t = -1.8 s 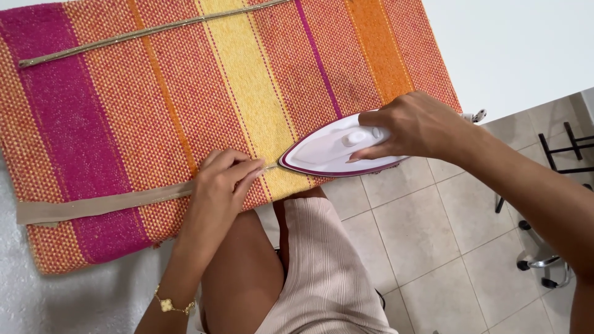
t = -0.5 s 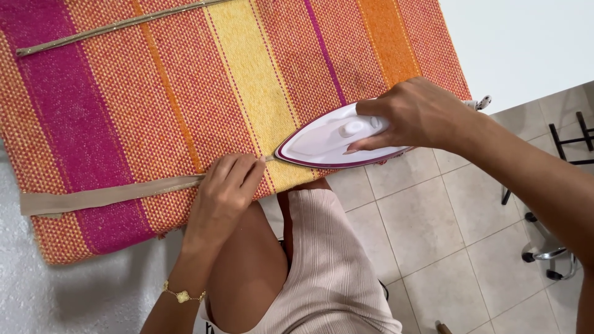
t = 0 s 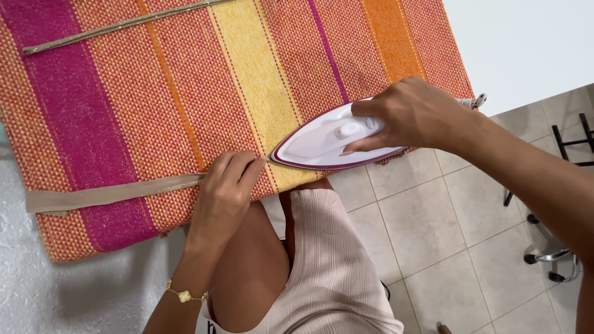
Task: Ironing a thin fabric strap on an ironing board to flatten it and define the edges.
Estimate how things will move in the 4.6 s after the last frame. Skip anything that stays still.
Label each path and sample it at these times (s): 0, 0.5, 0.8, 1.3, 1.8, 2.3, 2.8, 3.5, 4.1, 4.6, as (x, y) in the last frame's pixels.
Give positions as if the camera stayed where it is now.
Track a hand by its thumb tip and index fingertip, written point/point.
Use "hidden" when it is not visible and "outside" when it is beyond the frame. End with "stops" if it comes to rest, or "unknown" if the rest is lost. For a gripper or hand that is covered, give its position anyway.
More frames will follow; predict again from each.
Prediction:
white and magenta iron: (342, 138) (339, 140) (338, 140) (338, 139) (337, 139) (331, 139) (330, 139) (328, 140) stops
beige glittery fabric strap: (171, 184) (167, 185) (160, 186) (149, 187) (153, 187) (157, 187) (157, 186) (155, 188) (169, 191) (156, 188)
left hand: (255, 167)/(262, 163) (249, 170)/(256, 164) (245, 168)/(248, 162) (239, 170)/(243, 163) (241, 169)/(243, 165) (240, 170)/(247, 166) (242, 167)/(248, 165) (236, 168)/(240, 162) (144, 206)/(138, 183) (4, 246)/outside
right hand: (348, 156)/(365, 128) (345, 154)/(362, 127) (345, 154)/(361, 127) (345, 154)/(361, 128) (343, 154)/(360, 128) (338, 156)/(354, 128) (338, 154)/(352, 128) (335, 154)/(349, 128) stops

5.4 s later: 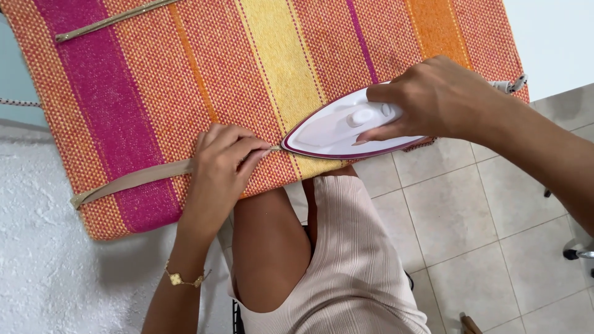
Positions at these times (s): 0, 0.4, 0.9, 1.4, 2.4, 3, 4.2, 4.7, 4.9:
white and magenta iron: (355, 125) (354, 125) (354, 125) (351, 126) (335, 127) (328, 126) (318, 127) stops
beige glittery fabric strap: (175, 169) (178, 167) (179, 168) (177, 171) (172, 178) (166, 180) (142, 188) stops
left hand: (269, 155)/(269, 144) (269, 152)/(270, 142) (262, 153)/(268, 149) (258, 155)/(268, 146) (248, 157)/(256, 150) (243, 158)/(244, 150) (228, 170)/(226, 148) (228, 167)/(229, 153) (224, 164)/(225, 156)
right hand: (366, 140)/(379, 109) (365, 142)/(378, 109) (366, 141)/(377, 109) (362, 143)/(374, 110) (342, 143)/(366, 112) (334, 142)/(360, 113) (321, 146)/(352, 113) stops

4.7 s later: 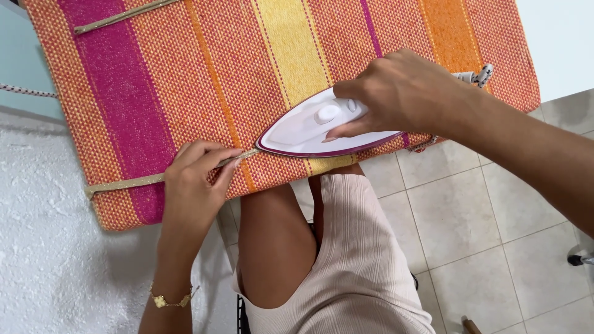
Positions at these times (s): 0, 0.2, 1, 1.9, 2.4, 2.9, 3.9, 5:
white and magenta iron: (328, 122) (326, 123) (324, 123) (314, 124) (310, 124) (310, 124) (308, 121) (301, 122)
beige glittery fabric strap: (153, 179) (155, 179) (159, 184) (160, 181) (141, 186) (164, 172) (137, 175) (131, 176)
left hand: (238, 161)/(240, 147) (234, 158)/(236, 150) (238, 157)/(237, 152) (231, 160)/(234, 154) (221, 167)/(221, 154) (117, 191)/(120, 166) (213, 159)/(218, 156) (198, 163)/(207, 156)
right hand: (330, 139)/(360, 109) (329, 141)/(362, 108) (326, 142)/(357, 109) (317, 143)/(345, 107) (313, 142)/(337, 105) (314, 144)/(338, 105) (317, 137)/(336, 104) (307, 138)/(318, 103)

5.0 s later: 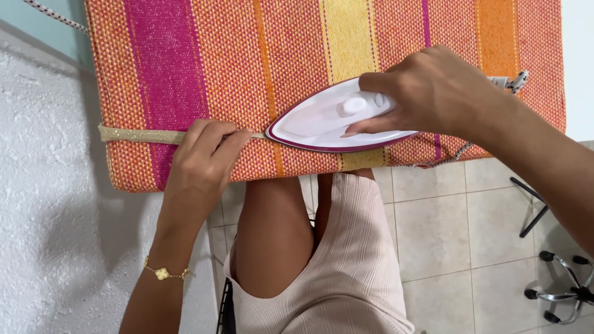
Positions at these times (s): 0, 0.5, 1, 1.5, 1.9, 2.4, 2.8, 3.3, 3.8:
white and magenta iron: (348, 115) (340, 115) (333, 114) (329, 114) (329, 114) (323, 114) (317, 113) (313, 113) (309, 113)
beige glittery fabric strap: (167, 136) (168, 138) (155, 136) (149, 136) (149, 136) (149, 136) (148, 135) (136, 134) (125, 133)
left hand: (237, 136)/(249, 131) (229, 138)/(248, 132) (235, 139)/(238, 129) (228, 144)/(236, 125) (223, 140)/(231, 129) (209, 137)/(230, 129) (211, 137)/(225, 128) (205, 134)/(212, 129) (194, 137)/(204, 126)
right hand: (353, 133)/(368, 99) (345, 132)/(359, 96) (337, 131)/(357, 96) (333, 132)/(356, 94) (333, 131)/(349, 92) (324, 132)/(345, 92) (317, 129)/(340, 92) (314, 127)/(337, 91) (308, 126)/(333, 90)

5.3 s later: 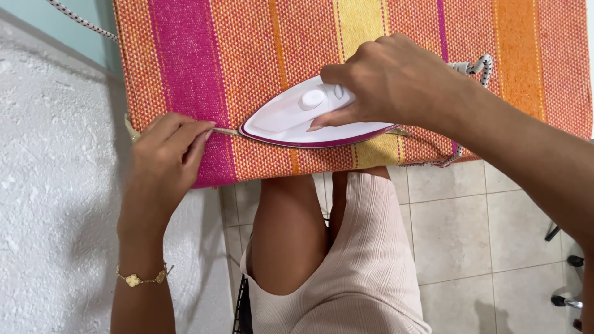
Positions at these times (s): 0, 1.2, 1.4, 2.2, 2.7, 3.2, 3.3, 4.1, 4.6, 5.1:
white and magenta iron: (318, 111) (299, 109) (297, 109) (309, 106) (312, 107) (313, 106) (313, 105) (299, 104) (283, 110) (305, 92)
beige glittery fabric strap: (223, 131) (212, 131) (212, 132) (174, 134) (202, 133) (204, 132) (203, 133) (199, 131) (204, 132) (266, 133)
left hand: (209, 133)/(213, 121) (207, 134)/(199, 140) (200, 135)/(205, 130) (100, 151)/(109, 109) (194, 136)/(192, 133) (184, 131)/(192, 126) (178, 134)/(190, 129) (186, 146)/(195, 132) (169, 143)/(199, 134) (170, 144)/(203, 132)
right hand: (318, 126)/(341, 89) (296, 123)/(320, 84) (295, 123)/(319, 84) (304, 122)/(323, 87) (310, 124)/(326, 87) (311, 124)/(323, 86) (310, 122)/(324, 86) (294, 120)/(316, 88) (276, 126)/(305, 88) (294, 105)/(316, 66)

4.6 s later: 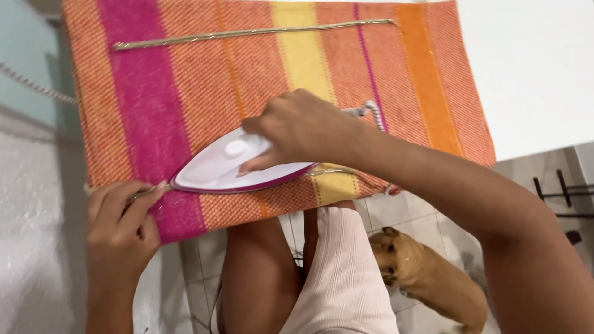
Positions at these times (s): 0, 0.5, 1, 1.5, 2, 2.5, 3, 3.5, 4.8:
white and magenta iron: (246, 160) (264, 141) (308, 101) stops
beige glittery fabric strap: (167, 187) (230, 182) (231, 183) (242, 182) (258, 173) (293, 166) (284, 183) stops
left hand: (130, 202)/(163, 189) (131, 203)/(167, 188) (131, 203)/(164, 188) (132, 202)/(165, 187) (187, 197)/(205, 179) (214, 187)/(211, 177) (164, 205)/(180, 189) (264, 181)/(263, 173) (277, 178)/(274, 175)
right hand: (241, 176)/(265, 138) (256, 154)/(272, 119) (346, 78)/(361, 44) (349, 188)/(343, 164) (383, 153)/(387, 145) (418, 148)/(423, 142) (407, 161)/(406, 153) (354, 156)/(354, 150) (299, 184)/(299, 177)

